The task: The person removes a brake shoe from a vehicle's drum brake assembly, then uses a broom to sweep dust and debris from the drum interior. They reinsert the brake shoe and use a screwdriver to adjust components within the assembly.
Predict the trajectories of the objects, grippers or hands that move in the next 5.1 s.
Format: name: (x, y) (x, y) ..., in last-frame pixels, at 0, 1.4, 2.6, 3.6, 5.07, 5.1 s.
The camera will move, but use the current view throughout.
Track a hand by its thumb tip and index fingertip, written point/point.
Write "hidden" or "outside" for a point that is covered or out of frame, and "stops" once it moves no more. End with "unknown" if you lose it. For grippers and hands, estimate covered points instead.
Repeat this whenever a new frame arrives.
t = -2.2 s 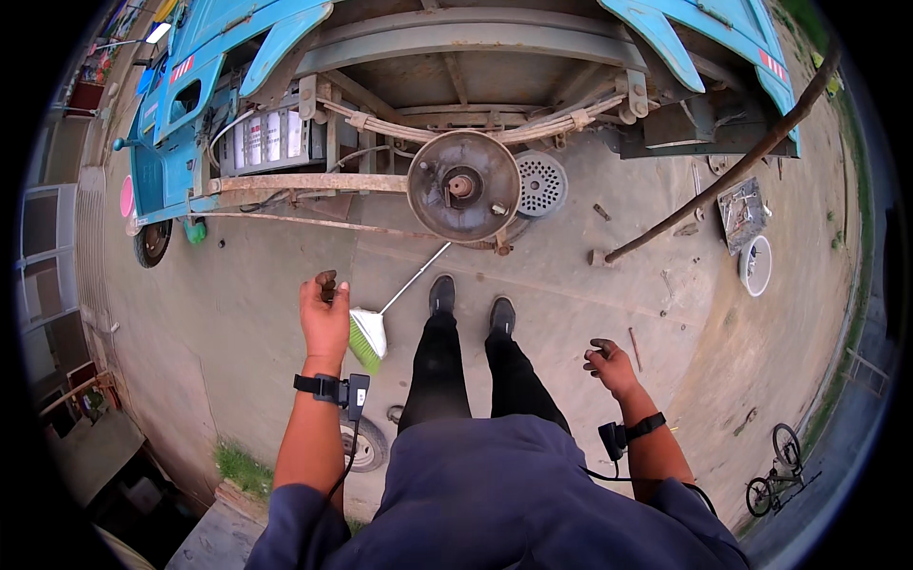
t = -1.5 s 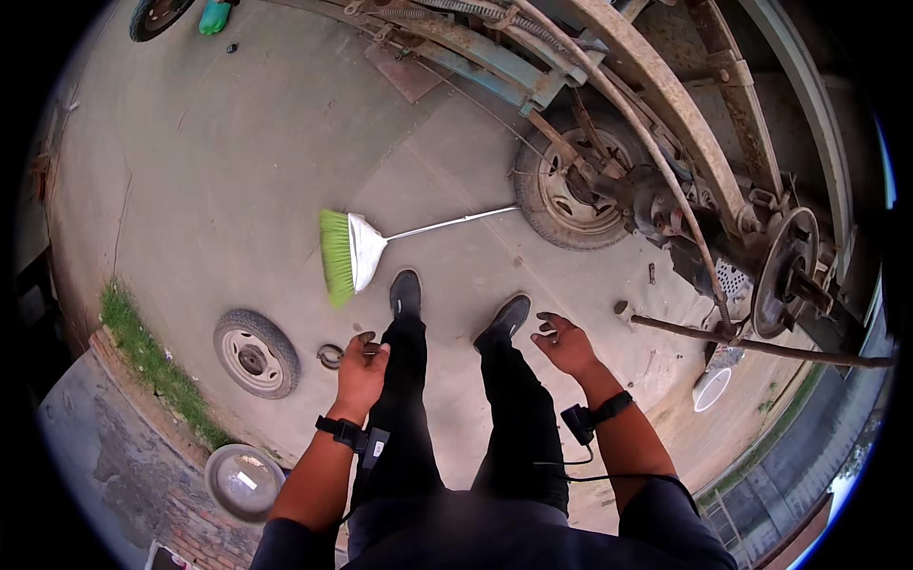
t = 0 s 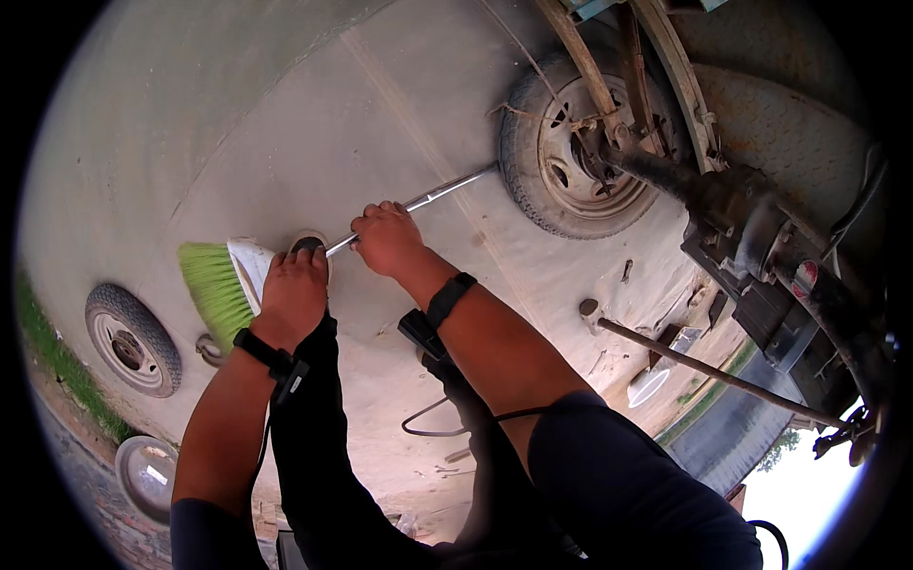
green-bristled broom with white head and metal handle: (254, 271) (415, 405) (435, 424) (426, 429) (441, 451) (449, 448)
left hand: (320, 283)/(319, 247) (434, 345)/(421, 335) (443, 380)/(432, 367) (430, 379)/(417, 364) (427, 399)/(415, 384) (437, 401)/(425, 386)
right hand: (359, 246)/(362, 235) (432, 293)/(434, 294) (441, 341)/(446, 336) (430, 343)/(433, 341) (427, 363)/(429, 359) (435, 367)/(436, 362)

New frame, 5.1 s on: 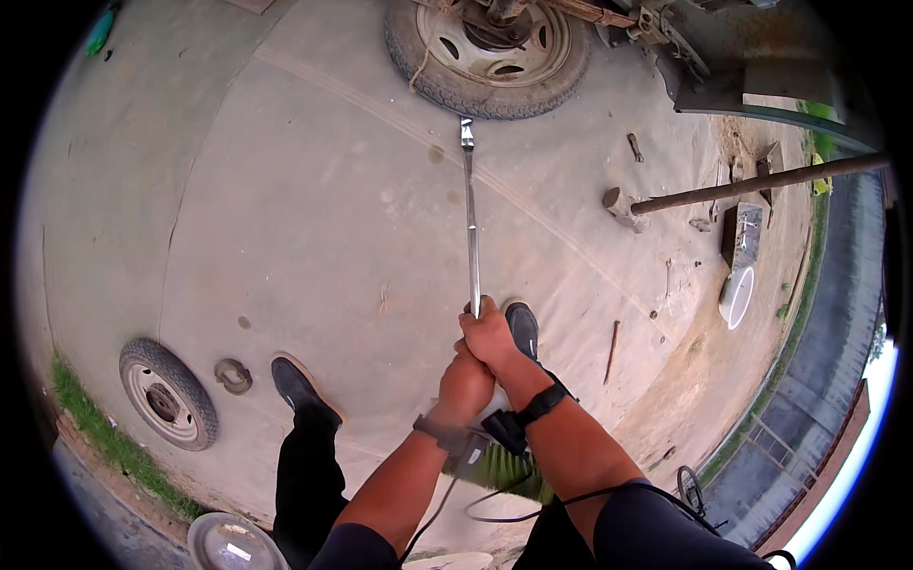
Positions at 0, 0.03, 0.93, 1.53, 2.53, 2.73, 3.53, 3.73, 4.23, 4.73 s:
green-bristled broom with white head and metal handle: (492, 416) (502, 408) (450, 426) (416, 405) outside outside hidden hidden hidden hidden
left hand: (461, 354)/(444, 344) (475, 355)/(458, 344) (452, 358)/(445, 355) (420, 338)/(408, 340) (475, 537)/(459, 526) outside unknown
right hand: (449, 311)/(453, 308) (461, 313)/(463, 310) (436, 313)/(449, 310) (436, 430)/(440, 399) outside/(550, 568) outside unknown

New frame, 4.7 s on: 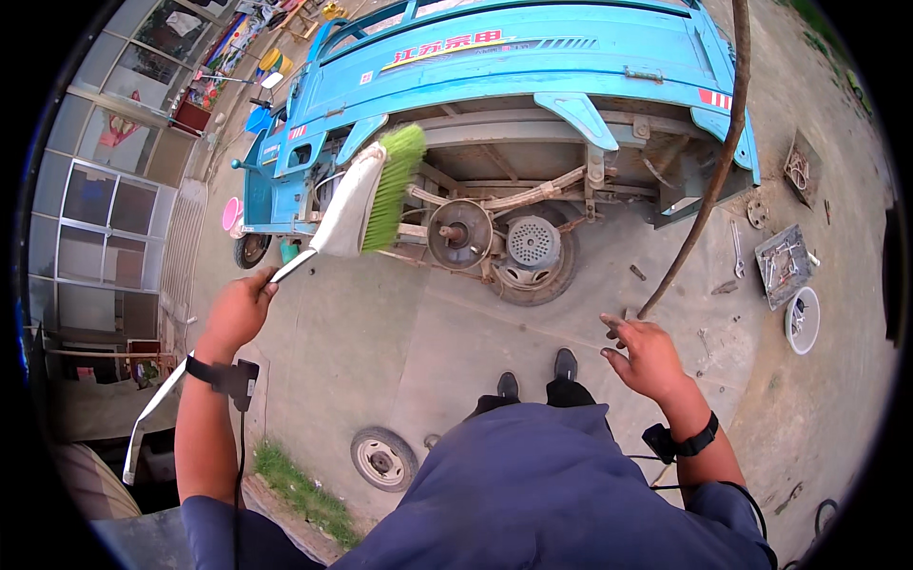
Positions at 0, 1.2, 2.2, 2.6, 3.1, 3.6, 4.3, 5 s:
green-bristled broom with white head and metal handle: (347, 211) (381, 143) (419, 147) (352, 205) (369, 191) (339, 247) (326, 206) (307, 221)
left hand: (280, 281)/(281, 267) (311, 237)/(310, 228) (317, 237)/(320, 218) (269, 238)/(272, 225) (274, 231)/(278, 216) (271, 310)/(272, 298) (332, 305)/(332, 298) (333, 329)/(327, 316)
right hand: (607, 355)/(605, 321) (594, 337)/(587, 304) (584, 348)/(579, 316) (592, 347)/(592, 318) (592, 351)/(594, 326) (596, 354)/(595, 324) (584, 354)/(580, 326) (584, 351)/(580, 321)

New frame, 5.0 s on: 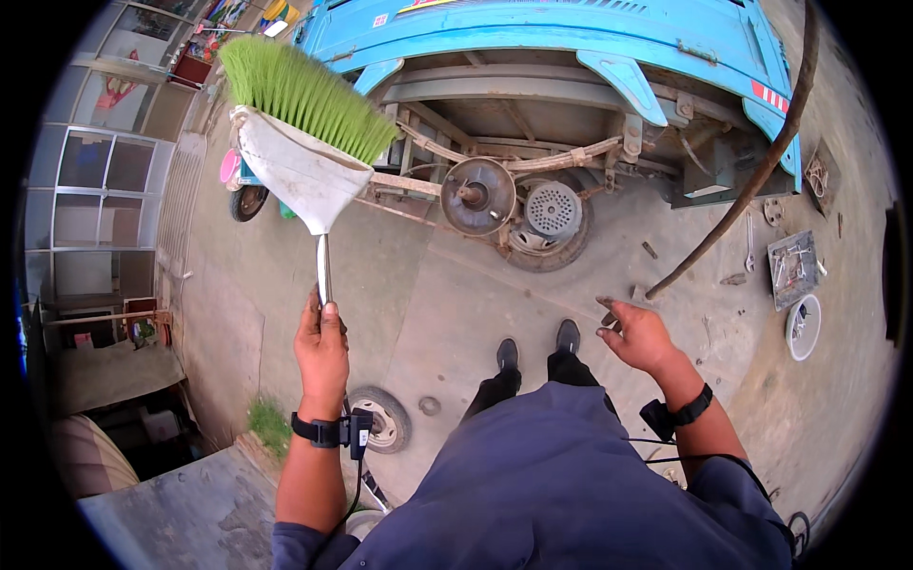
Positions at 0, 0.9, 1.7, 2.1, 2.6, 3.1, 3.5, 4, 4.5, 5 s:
green-bristled broom with white head and metal handle: (304, 174) (318, 158) (672, 157) (597, 180) (639, 293) (572, 238) (571, 156) (523, 110) (506, 105) (481, 93)
left hand: (331, 299)/(325, 282) (430, 230)/(433, 220) (466, 201)/(477, 182) (463, 193)/(475, 180) (467, 186)/(476, 181) (417, 203)/(409, 196) (387, 238)/(381, 234) (377, 249)/(372, 245) (375, 255)/(371, 250) (366, 283)/(361, 280)
right hand: (602, 335)/(600, 302) (525, 306)/(547, 302) (534, 421)/(531, 428) (539, 358)/(544, 367) (595, 345)/(591, 344) (553, 308)/(563, 314) (569, 234)/(575, 240) (546, 171)/(571, 182) (529, 155)/(560, 160) (506, 178)/(533, 192)

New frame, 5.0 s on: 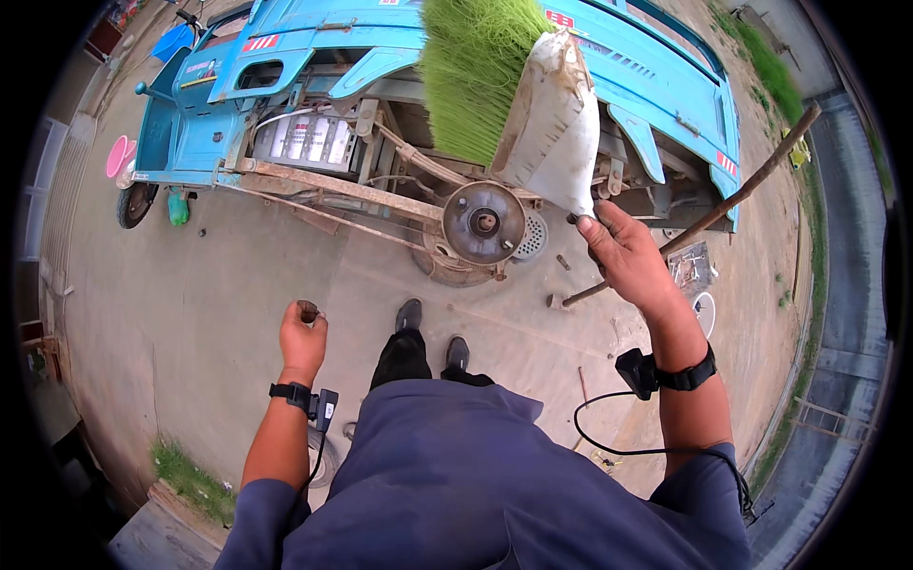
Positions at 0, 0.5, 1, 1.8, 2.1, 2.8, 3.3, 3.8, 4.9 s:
green-bristled broom with white head and metal handle: (553, 128) (543, 282) (544, 246) (473, 240) (521, 222) (577, 162) (386, 181) (408, 204) (500, 216)
left hand: (321, 315)/(314, 312) (347, 402)/(339, 400) (316, 405)/(309, 404) (310, 401)/(303, 398) (307, 402)/(300, 399) stops
right hand: (578, 222)/(581, 233) (574, 340)/(579, 335) (548, 326)/(556, 312) (492, 311)/(503, 308) (510, 304)/(514, 308) (580, 248)/(590, 256) (480, 214)/(496, 198) (497, 230)/(517, 215) (559, 281)/(580, 282)

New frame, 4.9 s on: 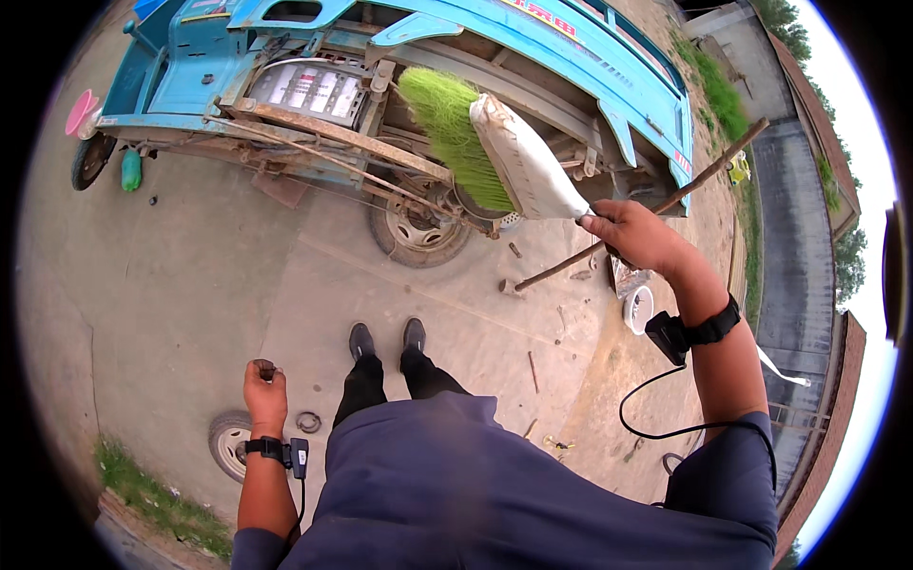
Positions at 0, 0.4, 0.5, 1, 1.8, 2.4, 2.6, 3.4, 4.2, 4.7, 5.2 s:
green-bristled broom with white head and metal handle: (525, 168) (544, 237) (604, 262) (629, 227) (629, 216) (619, 173) (625, 206) (573, 168) (597, 144) (594, 139) (598, 149)
left hand: (277, 370)/(270, 368) (282, 363)/(275, 360) (283, 368)/(275, 365) (283, 359)/(277, 356) (292, 363)/(286, 361) (294, 361)/(287, 359) (299, 361)/(291, 358) (304, 364)/(297, 361) (304, 363)/(297, 360) (309, 365)/(302, 362) (312, 365)/(305, 362)
right hand: (579, 222)/(587, 230) (593, 269)/(602, 279) (643, 290)/(652, 297) (662, 266)/(669, 268) (667, 252)/(671, 248) (651, 219)/(652, 207) (653, 256)/(655, 242) (606, 211)/(606, 205) (634, 176)/(633, 170) (637, 172)/(636, 168) (647, 184)/(648, 183)

